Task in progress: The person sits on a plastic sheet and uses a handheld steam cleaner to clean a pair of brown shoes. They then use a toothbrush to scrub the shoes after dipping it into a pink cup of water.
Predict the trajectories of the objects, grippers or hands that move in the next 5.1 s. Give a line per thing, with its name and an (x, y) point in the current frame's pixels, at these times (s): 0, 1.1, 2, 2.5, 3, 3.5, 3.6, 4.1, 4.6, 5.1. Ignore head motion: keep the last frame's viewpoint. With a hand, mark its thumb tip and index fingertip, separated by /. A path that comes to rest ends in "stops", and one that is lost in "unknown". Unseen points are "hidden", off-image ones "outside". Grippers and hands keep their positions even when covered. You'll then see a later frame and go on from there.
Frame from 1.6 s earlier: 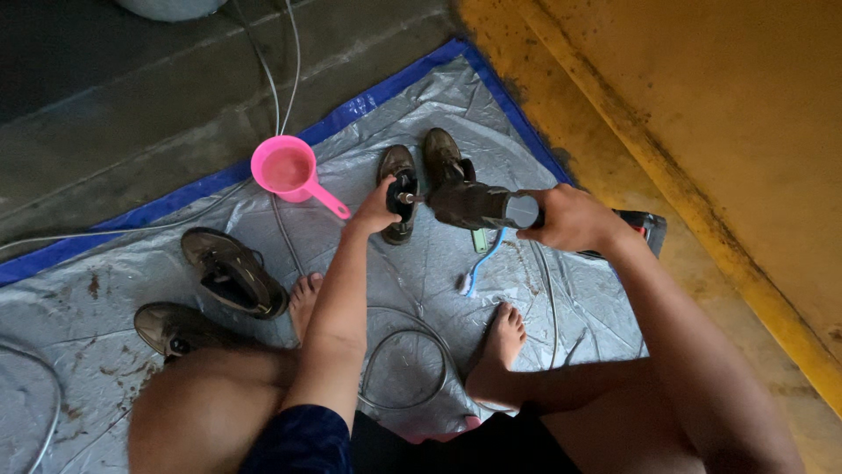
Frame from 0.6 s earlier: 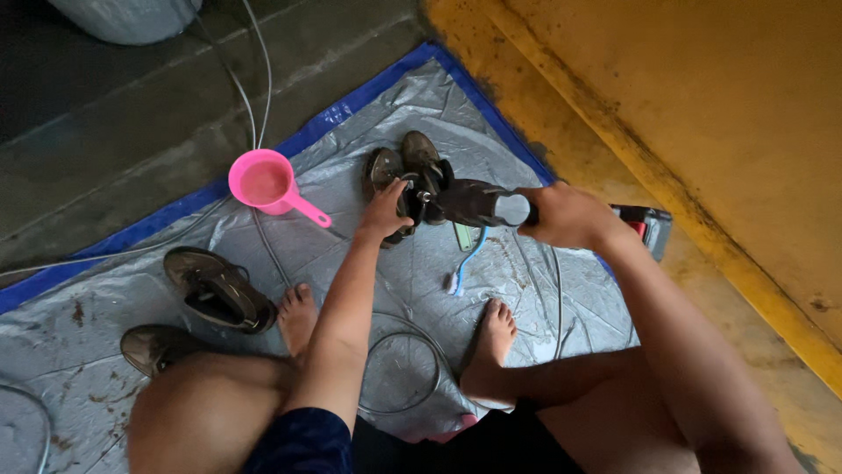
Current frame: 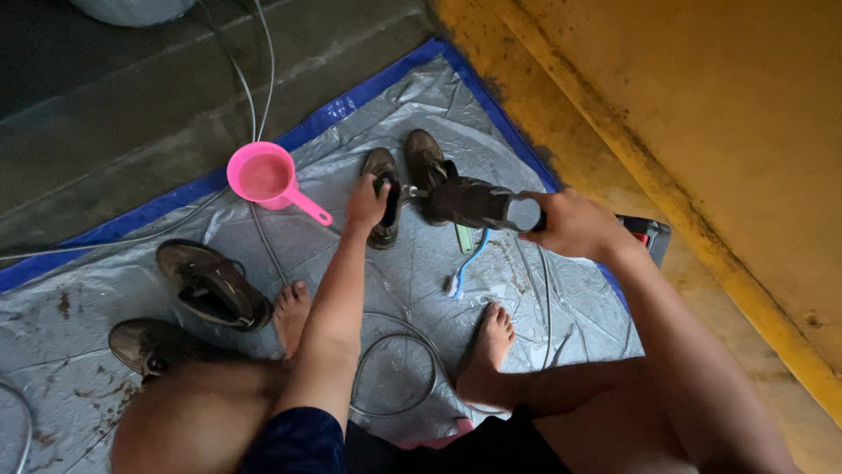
brown lace-up shoe: (383, 196) (382, 176) (390, 201) (393, 187) (387, 212) (392, 186) (392, 185) (389, 186) (389, 182) (384, 180)
black cordless handheld cleaner gun: (529, 216) (479, 243) (482, 237) (488, 232) (495, 224) (521, 219) (533, 217) (544, 229) (546, 225) (539, 224)
left hand: (387, 180)/(376, 178) (377, 207)/(370, 196) (404, 216)/(374, 178) (401, 213)/(376, 172) (408, 194)/(363, 178) (379, 157)/(358, 145) (374, 153)/(374, 154) (367, 172)/(377, 176) (394, 204)/(381, 190) (377, 197)/(370, 168)
right hand: (519, 235)/(513, 205) (477, 254)/(463, 237) (478, 245)/(457, 229) (484, 240)/(463, 222) (484, 240)/(485, 214) (506, 239)/(511, 209) (523, 241)/(530, 217) (525, 257)/(533, 218) (524, 249)/(544, 231) (519, 249)/(521, 214)

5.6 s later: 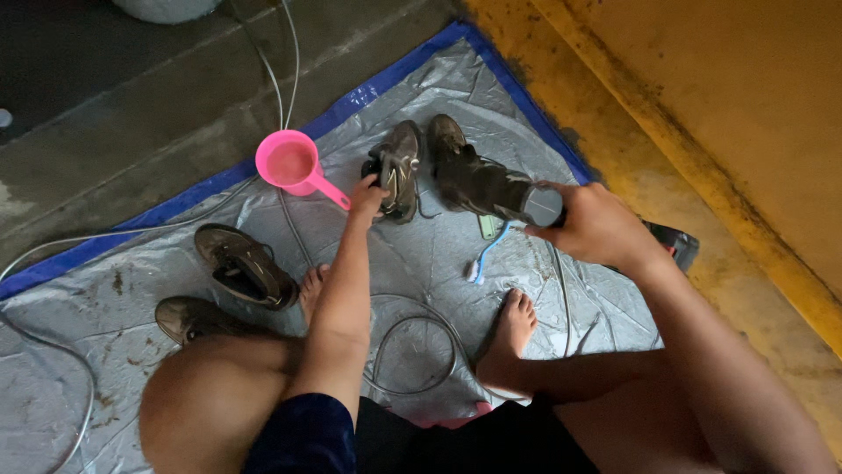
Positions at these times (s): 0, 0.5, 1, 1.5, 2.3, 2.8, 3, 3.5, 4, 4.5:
black cordless handheld cleaner gun: (546, 208) (544, 220) (544, 225) (538, 226) (539, 211) (542, 205) (540, 204) (542, 200) (548, 206) (543, 197)
left hand: (390, 189)/(376, 174) (396, 184)/(378, 179) (395, 183)/(367, 159) (388, 183)/(373, 159) (385, 189)/(380, 156) stops
right hand: (523, 235)/(530, 197) (518, 244)/(524, 209) (522, 247)/(522, 219) (518, 246)/(515, 216) (522, 235)/(534, 219) (523, 228)/(544, 214) (519, 229)/(541, 216) (521, 228)/(540, 213) (527, 227)/(548, 210) (516, 218)/(540, 206)

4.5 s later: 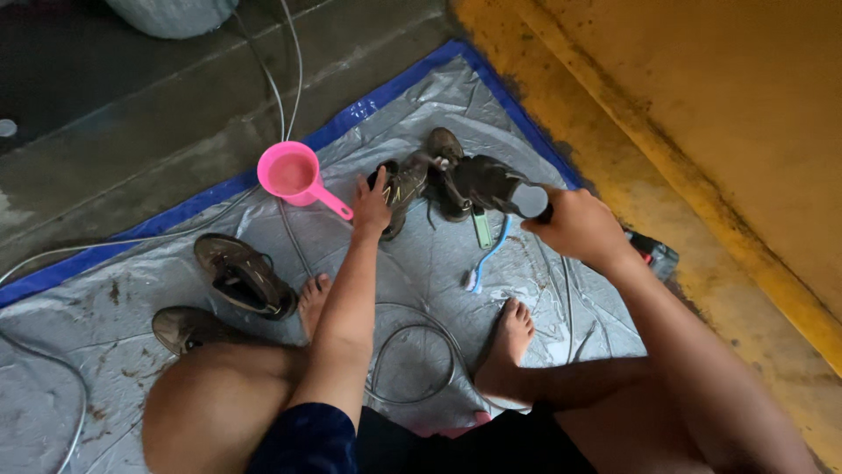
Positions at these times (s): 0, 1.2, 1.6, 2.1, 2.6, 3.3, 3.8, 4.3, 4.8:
black cordless handheld cleaner gun: (537, 208) (554, 210) (551, 211) (545, 230) (541, 236) (541, 235) (540, 237) (544, 244) (534, 229)
left hand: (387, 204)/(380, 165) (398, 194)/(392, 174) (376, 177)/(390, 171) (396, 198)/(394, 186) (391, 185)/(381, 183) (394, 185)/(390, 187) (392, 185)/(395, 161) (397, 192)/(396, 166) (392, 193)/(407, 177)
right hand: (512, 228)/(534, 217) (529, 230)/(551, 216) (527, 235)/(546, 220) (519, 253)/(537, 233) (518, 257)/(520, 226) (524, 256)/(524, 224) (521, 259)/(514, 227) (521, 262)/(523, 238) (517, 249)/(514, 213)

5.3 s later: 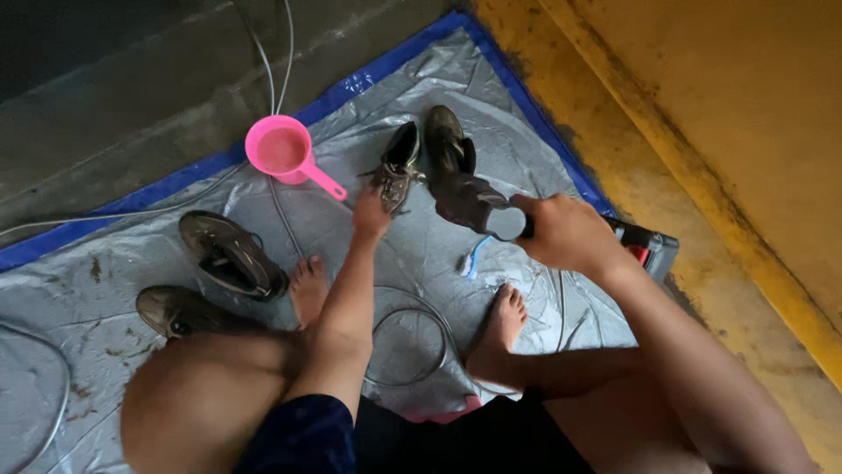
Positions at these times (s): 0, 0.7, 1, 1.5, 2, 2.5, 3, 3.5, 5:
black cordless handheld cleaner gun: (529, 225) (534, 227) (535, 225) (539, 223) (544, 214) (550, 203) (549, 205) (554, 206) (564, 186)
left hand: (394, 202)/(384, 184) (384, 213)/(383, 196) (381, 211)/(381, 197) (389, 211)/(381, 191) (402, 177)/(395, 152) (394, 157)/(391, 160) (397, 159)/(392, 157) (395, 157)/(391, 156) (379, 147)/(372, 127)
right hand: (513, 245)/(509, 214) (514, 247)/(530, 232) (516, 248)/(533, 234) (519, 247)/(537, 233) (522, 239)/(542, 224) (530, 228)/(544, 210) (527, 229)/(551, 218) (532, 230)/(553, 221) (535, 208)/(554, 191)

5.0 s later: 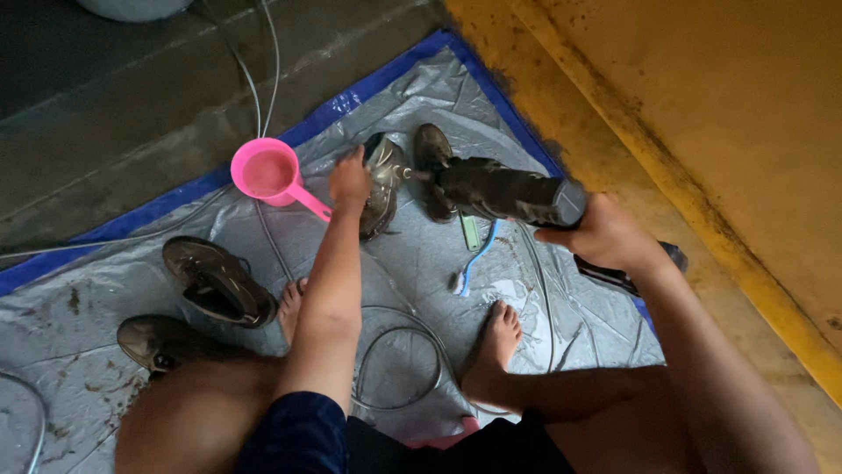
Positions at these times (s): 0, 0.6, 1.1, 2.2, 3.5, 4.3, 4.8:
black cordless handheld cleaner gun: (555, 211) (545, 210) (546, 215) (521, 227) (516, 224) (515, 204) (515, 209)
left hand: (368, 168)/(361, 148) (368, 165)/(359, 146) (364, 168)/(360, 147) (373, 184)/(384, 159) (364, 183)/(375, 155) stops
right hand: (527, 233)/(545, 215) (524, 239)/(542, 221) (525, 244)/(539, 219) (500, 251)/(508, 224) (497, 245)/(499, 228) (505, 220)/(506, 197) (495, 228)/(497, 190)

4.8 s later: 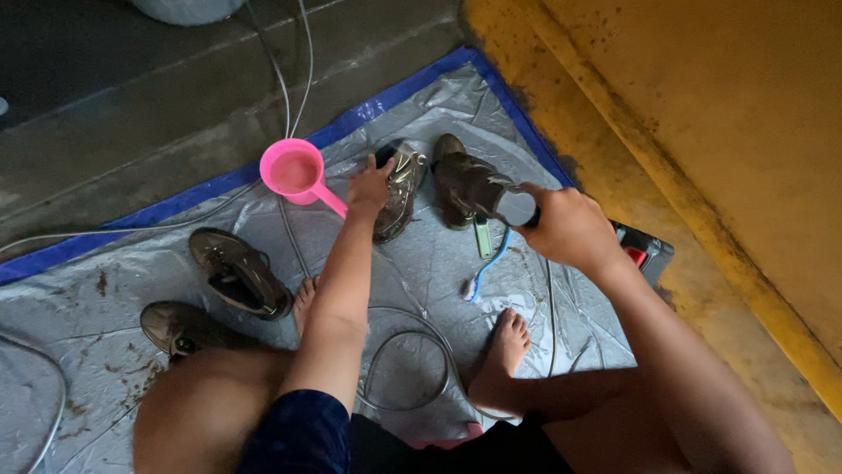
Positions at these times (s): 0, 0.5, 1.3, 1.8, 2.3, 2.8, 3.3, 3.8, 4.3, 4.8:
black cordless handheld cleaner gun: (531, 212) (533, 215) (540, 221) (535, 224) (529, 217) (534, 222) (560, 215) (582, 217) (553, 250) (537, 262)
left hand: (382, 184)/(393, 156) (377, 191)/(393, 157) (385, 184)/(396, 159) (385, 183)/(398, 159) (390, 184)/(399, 159) (402, 178)/(401, 163) (416, 184)/(399, 154) (404, 176)/(423, 178) (403, 197)/(408, 184) (412, 204)/(393, 172)
right hand: (512, 228)/(515, 193) (514, 234)/(516, 198) (520, 241)/(533, 219) (509, 247)/(525, 231) (515, 234)/(519, 209) (519, 240)/(529, 211) (536, 230)/(550, 206) (555, 239)/(590, 236) (538, 273)/(534, 237) (522, 274)/(513, 254)

